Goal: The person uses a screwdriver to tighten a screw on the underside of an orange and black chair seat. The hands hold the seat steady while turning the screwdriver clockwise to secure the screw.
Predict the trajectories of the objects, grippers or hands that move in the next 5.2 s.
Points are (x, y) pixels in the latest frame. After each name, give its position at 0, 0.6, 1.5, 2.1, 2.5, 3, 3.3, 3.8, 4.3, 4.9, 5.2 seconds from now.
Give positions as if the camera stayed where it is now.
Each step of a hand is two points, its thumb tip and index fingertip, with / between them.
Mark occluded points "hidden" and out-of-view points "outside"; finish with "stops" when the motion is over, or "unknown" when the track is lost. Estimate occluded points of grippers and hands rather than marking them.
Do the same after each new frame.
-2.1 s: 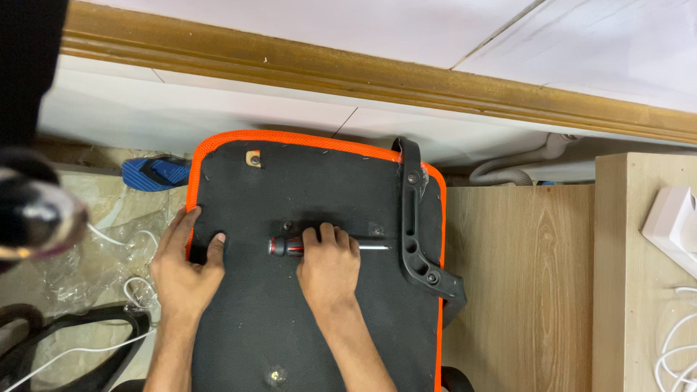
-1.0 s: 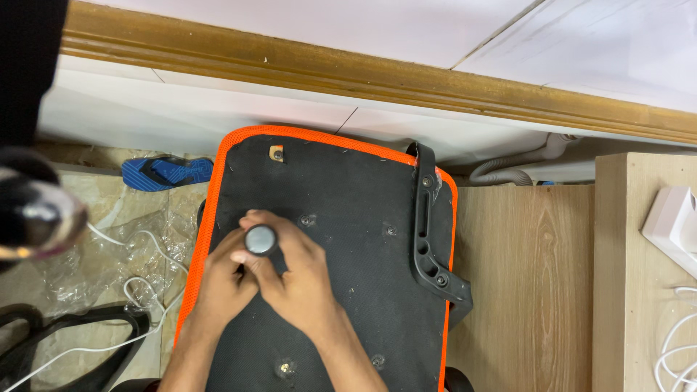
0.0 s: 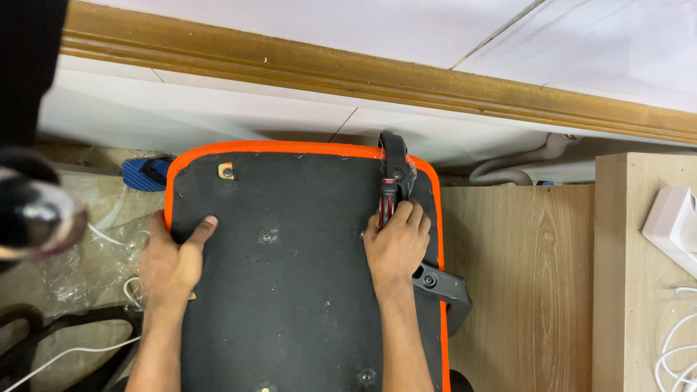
red and black screwdriver: (388, 207) (383, 243) (307, 232) (294, 241) (276, 248) (282, 243) (269, 247) (285, 239) (279, 242) (291, 236) (284, 233)
black chair seat with orange trim: (307, 283) (300, 303) (299, 297) stops
left hand: (212, 221)/(170, 211) (208, 237)/(160, 253) (252, 245)/(266, 228) (258, 260)/(273, 243) (269, 260)/(270, 252) (276, 251)/(269, 250) (273, 253)/(266, 242) (279, 251)/(276, 244) (281, 249)/(272, 247) (275, 250)/(278, 244) (273, 246)/(274, 241)
right hand: (378, 211)/(401, 206) (390, 252)/(398, 238) (307, 244)/(315, 226) (264, 253)/(272, 224) (251, 257)/(266, 223) (246, 248)/(260, 239) (231, 245)/(254, 240) (246, 245)/(284, 217) (241, 247)/(301, 200) (263, 249)/(297, 204) (267, 244)/(285, 213)

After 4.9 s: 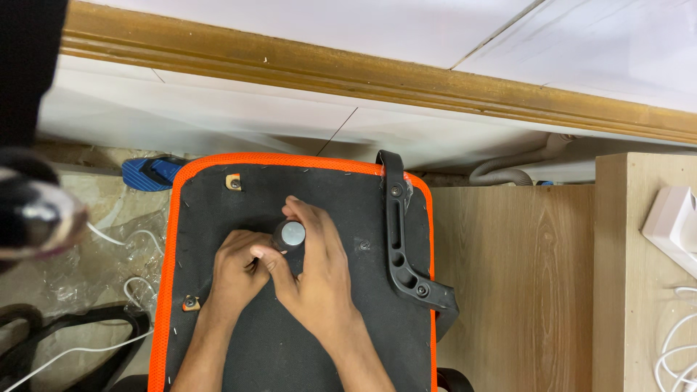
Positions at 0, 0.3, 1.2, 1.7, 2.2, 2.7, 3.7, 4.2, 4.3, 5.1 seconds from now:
red and black screwdriver: (289, 235) (282, 232) (280, 221) (294, 229) (270, 232) (258, 237) (274, 251) (280, 248) (277, 248) (274, 252)
left hand: (273, 249)/(277, 243) (271, 245)/(272, 240) (284, 242)/(277, 244) (277, 243)/(272, 240) (289, 251)/(275, 245) (278, 255)/(270, 247) (268, 252)/(270, 245) (270, 249)/(270, 245) (270, 249)/(269, 243) (285, 258)/(268, 245)
right hand: (261, 247)/(295, 203) (265, 243)/(283, 212) (266, 237)/(288, 202) (269, 238)/(302, 216) (258, 245)/(274, 214) (247, 250)/(257, 220) (266, 261)/(281, 220) (262, 256)/(287, 221) (264, 260)/(288, 223) (254, 256)/(276, 221)

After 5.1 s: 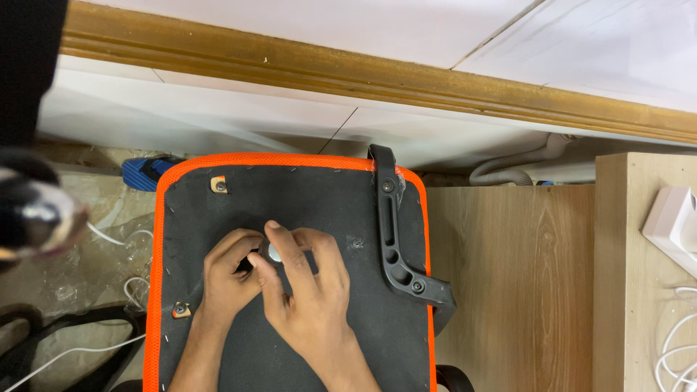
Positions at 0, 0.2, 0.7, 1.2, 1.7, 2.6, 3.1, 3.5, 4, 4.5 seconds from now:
red and black screwdriver: (271, 252) (265, 257) (264, 263) (265, 264) (282, 258) (268, 271) (263, 284) (263, 267) (254, 256) (258, 245)
black chair seat with orange trim: (291, 294) (291, 294) (292, 294) (291, 294) (292, 294) (293, 295) (291, 297) (295, 285) (296, 274) (296, 271)
left hand: (283, 257)/(266, 244) (277, 251)/(268, 241) (278, 256)/(268, 242) (281, 256)/(269, 244) (277, 252)/(273, 244) (283, 260)/(274, 250) (278, 262)/(273, 252) (283, 250)/(277, 238) (282, 240)/(276, 228) (284, 234)/(275, 224)
right hand: (251, 255)/(272, 220) (261, 264)/(267, 224) (260, 272)/(263, 229) (249, 271)/(263, 232) (256, 273)/(287, 228) (264, 281)/(278, 255) (258, 294)/(271, 269) (263, 279)/(268, 255) (258, 263)/(254, 243) (249, 253)/(254, 229)

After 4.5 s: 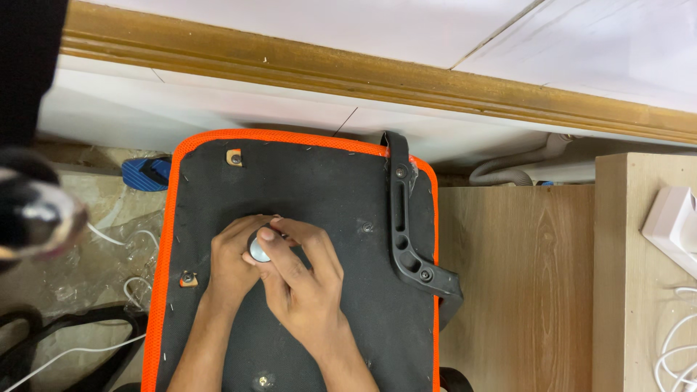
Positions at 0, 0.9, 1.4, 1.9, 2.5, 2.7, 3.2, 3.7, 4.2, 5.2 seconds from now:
red and black screwdriver: (261, 245) (292, 238) (287, 242) (284, 241) (266, 246) (270, 243) (294, 233) (293, 237) (273, 243) (289, 233)
left hand: (287, 235)/(278, 225) (263, 234)/(276, 220) (271, 229)/(280, 220) (278, 232)/(277, 223) (273, 240)/(261, 231) (256, 236)/(261, 228) (267, 228)/(270, 223) (287, 230)/(281, 226) (286, 235)/(279, 224) (278, 230)/(273, 226)
right hand: (253, 252)/(259, 228) (276, 250)/(304, 215) (275, 250)/(301, 218) (266, 246)/(296, 215) (252, 256)/(271, 230) (261, 251)/(279, 225) (281, 243)/(308, 213) (284, 247)/(307, 219) (268, 255)/(282, 226) (260, 253)/(303, 217)

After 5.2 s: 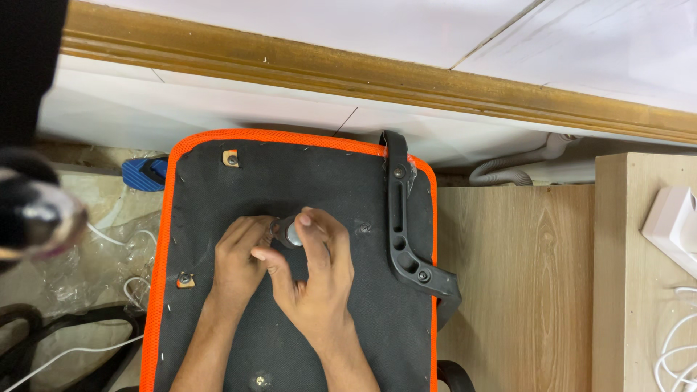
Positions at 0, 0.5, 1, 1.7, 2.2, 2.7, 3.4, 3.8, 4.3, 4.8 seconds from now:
red and black screwdriver: (289, 232) (269, 231) (289, 223) (284, 231) (297, 221) (300, 225) (296, 227) (296, 237) (302, 235) (293, 232)
left hand: (278, 229)/(274, 225) (281, 223)/(274, 222) (274, 223)/(277, 217) (272, 224)/(278, 220) (277, 224)/(279, 217) (279, 226)/(276, 219) (275, 224)/(283, 212) (279, 224)/(277, 221) stops
right hand: (260, 252)/(302, 216) (260, 247)/(276, 211) (284, 240)/(304, 207) (273, 245)/(295, 218) (293, 238)/(305, 216) (283, 237)/(317, 216) (286, 241)/(311, 214) (271, 243)/(304, 220) (275, 247)/(307, 229) (290, 246)/(304, 229)

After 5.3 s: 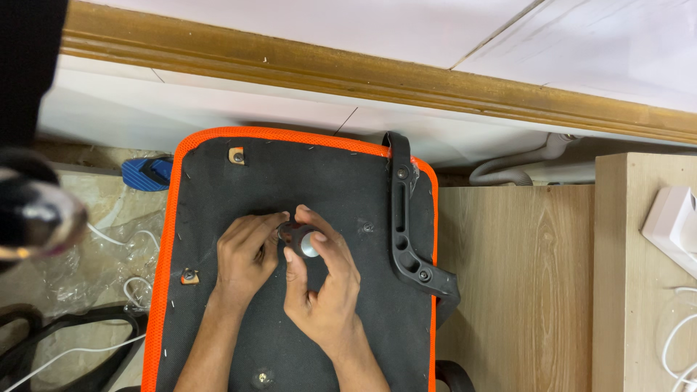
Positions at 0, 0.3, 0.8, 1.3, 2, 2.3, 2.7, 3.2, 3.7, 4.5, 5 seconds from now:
red and black screwdriver: (302, 238) (306, 241) (304, 240) (310, 238) (315, 234) (312, 240) (323, 230) (319, 228) (323, 234) stops
right hand: (285, 251)/(317, 231) (272, 257)/(312, 245) (279, 256)/(316, 227) (296, 250)/(324, 218) (317, 255)/(337, 223) (296, 255)/(328, 219) (324, 250)/(353, 212) (315, 253)/(350, 216) (322, 254)/(353, 215) (315, 251)/(345, 221) (320, 253)/(350, 215)

